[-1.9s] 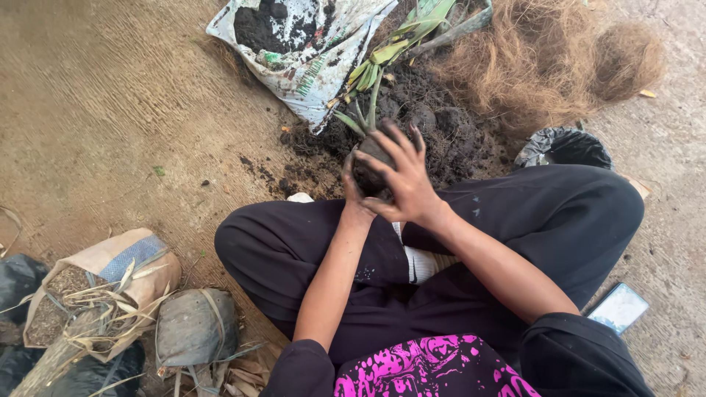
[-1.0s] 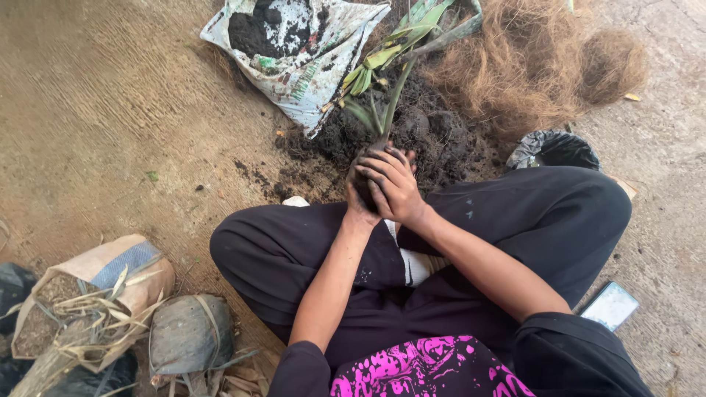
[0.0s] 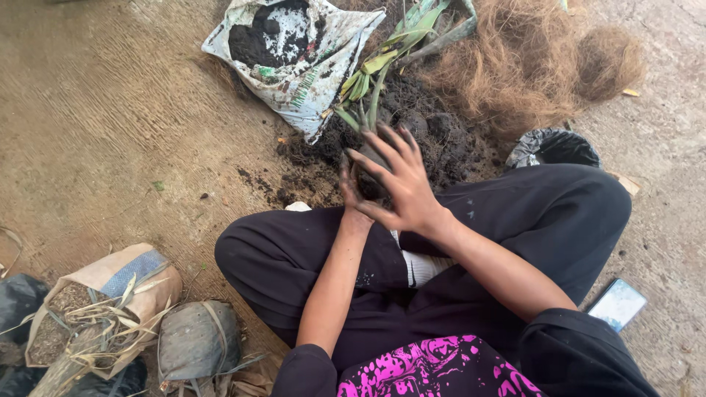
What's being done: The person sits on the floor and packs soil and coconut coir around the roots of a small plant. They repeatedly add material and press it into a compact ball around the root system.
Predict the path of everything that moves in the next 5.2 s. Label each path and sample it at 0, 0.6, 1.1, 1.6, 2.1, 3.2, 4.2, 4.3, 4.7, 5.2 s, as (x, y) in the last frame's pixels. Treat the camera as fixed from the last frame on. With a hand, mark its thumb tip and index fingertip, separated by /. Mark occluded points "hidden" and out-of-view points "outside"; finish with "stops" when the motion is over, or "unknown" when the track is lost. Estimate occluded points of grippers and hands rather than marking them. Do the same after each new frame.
small plant with soil root ball: (372, 173) (373, 167) (369, 175) (371, 173) (379, 171) (363, 168) (336, 173) stops
left hand: (345, 156)/(374, 139) (332, 156)/(371, 137) (334, 156)/(371, 139) (339, 157)/(373, 141) (349, 154)/(370, 139) (340, 156)/(363, 144) (311, 176)/(325, 156) stops
right hand: (361, 200)/(360, 155) (369, 190)/(367, 140) (354, 188)/(351, 145) (357, 179)/(352, 155) (402, 127)/(383, 132) (361, 190)/(353, 157) (366, 133)/(367, 119) (359, 133)/(359, 110) (353, 145)/(358, 121) (353, 154)/(356, 130)

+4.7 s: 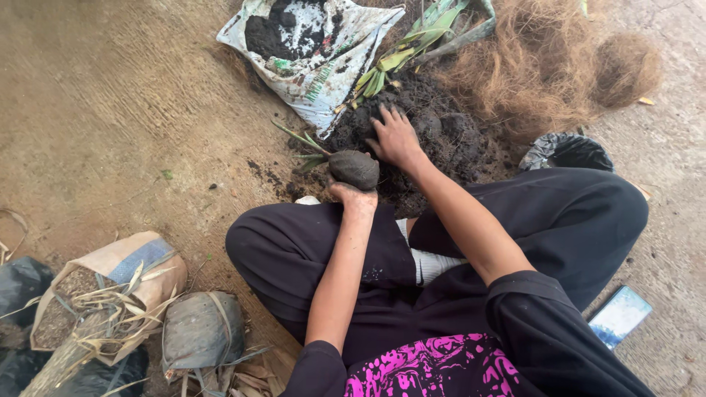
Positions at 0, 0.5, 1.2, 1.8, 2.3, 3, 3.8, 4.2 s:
right hand: (368, 141)/(374, 117) (368, 150)/(373, 126) (447, 136)/(444, 116) (448, 114)/(450, 105) (437, 100)/(438, 97) (415, 114)/(410, 119) (414, 112)/(415, 118) (434, 92)/(438, 118)

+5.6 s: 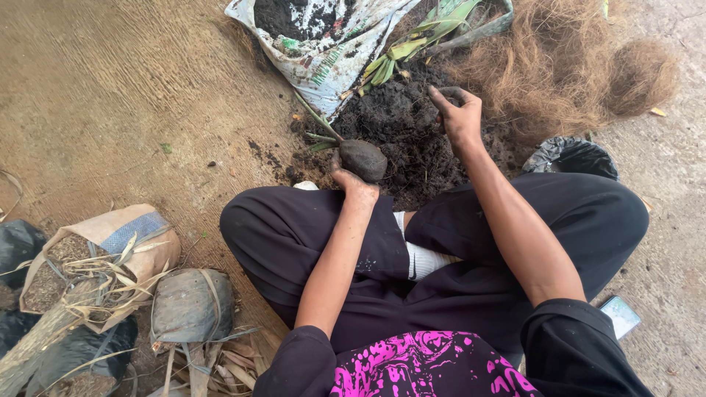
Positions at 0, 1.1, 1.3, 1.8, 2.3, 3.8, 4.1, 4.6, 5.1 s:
right hand: (431, 90)/(434, 97) (431, 95)/(433, 86) (434, 94)/(436, 85) (415, 113)/(412, 105) (409, 119)/(406, 112) (435, 91)/(431, 67) (459, 82)/(462, 77) (418, 106)/(423, 92) (393, 147)/(396, 124)

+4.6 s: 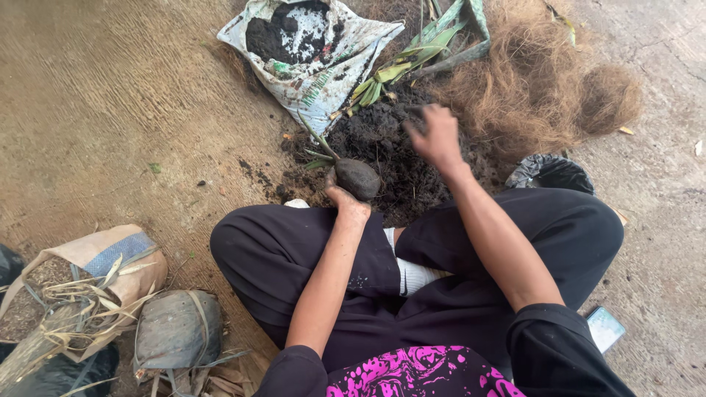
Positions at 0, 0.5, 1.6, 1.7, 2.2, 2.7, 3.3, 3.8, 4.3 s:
handful of dark soil: hidden (394, 153) (420, 151) (421, 151) (424, 145) (416, 141) (414, 139) (418, 129) (426, 131)
right hand: (407, 128)/(412, 115) (384, 167)/(387, 145) (419, 111)/(413, 134) (418, 112)/(416, 134) (418, 113)/(415, 135) (411, 119)/(407, 128) (418, 122)/(414, 133) (403, 123)/(410, 115) (438, 103)/(422, 118)

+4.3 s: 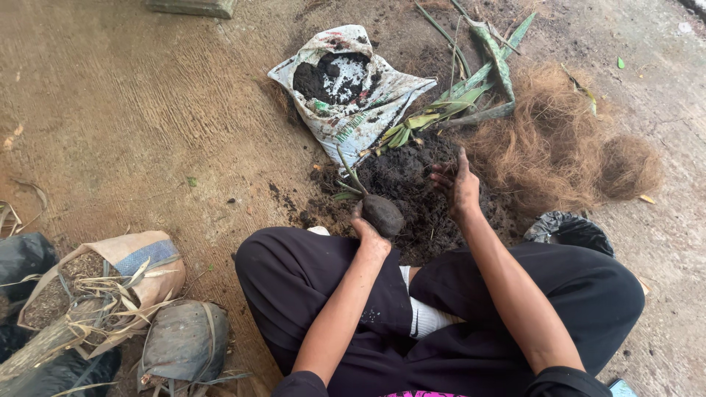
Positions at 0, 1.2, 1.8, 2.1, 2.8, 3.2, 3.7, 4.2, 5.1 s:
handful of dark soil: (448, 179) (449, 178) (473, 172) (472, 177) (456, 179) (457, 186) (432, 180) stops
right hand: (461, 155)/(445, 167) (448, 165)/(453, 162) (485, 154)/(475, 154) (478, 155)/(481, 171) (459, 160)/(450, 165) (462, 153)/(454, 169) (430, 164)/(428, 170) (423, 175)/(419, 169) (435, 162)/(431, 173)

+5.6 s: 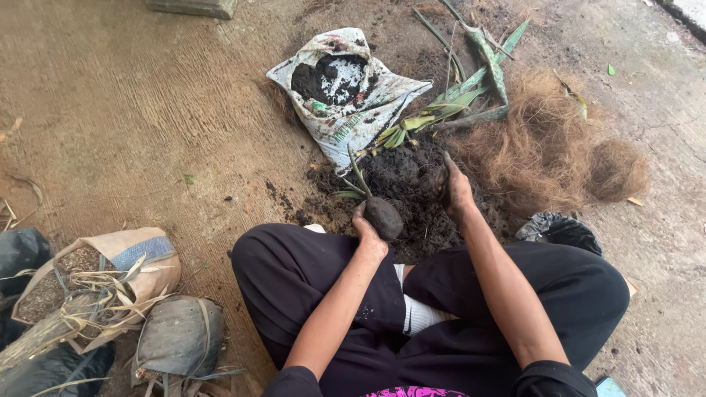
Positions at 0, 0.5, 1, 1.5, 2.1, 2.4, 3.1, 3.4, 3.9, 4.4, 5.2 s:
small plant with soil root ball: (383, 217) (382, 217) (380, 213) (379, 195) (383, 201) (388, 200) (394, 200) (391, 203) (401, 212) (403, 221) (408, 221)
handful of dark soil: (447, 185) (453, 182) (453, 180) (433, 189) (415, 201) (415, 203) hidden hidden hidden hidden hidden
left hand: (360, 205)/(377, 199) (360, 204)/(377, 200) (359, 203)/(376, 198) (349, 184)/(371, 176) (355, 189)/(378, 181) (358, 190)/(382, 182) (364, 190)/(389, 183) (365, 191)/(387, 187) (383, 190)/(395, 186) (378, 198)/(386, 183) (387, 205)/(391, 184)
right hand: (447, 154)/(445, 172) (459, 158)/(453, 167) (468, 154)/(449, 166) (418, 190)/(417, 185) (403, 206)/(401, 197) (396, 210)/(400, 199) (387, 218)/(399, 196) (385, 215)/(404, 183) (427, 182)/(414, 181) (395, 204)/(397, 204) (421, 194)/(414, 198)

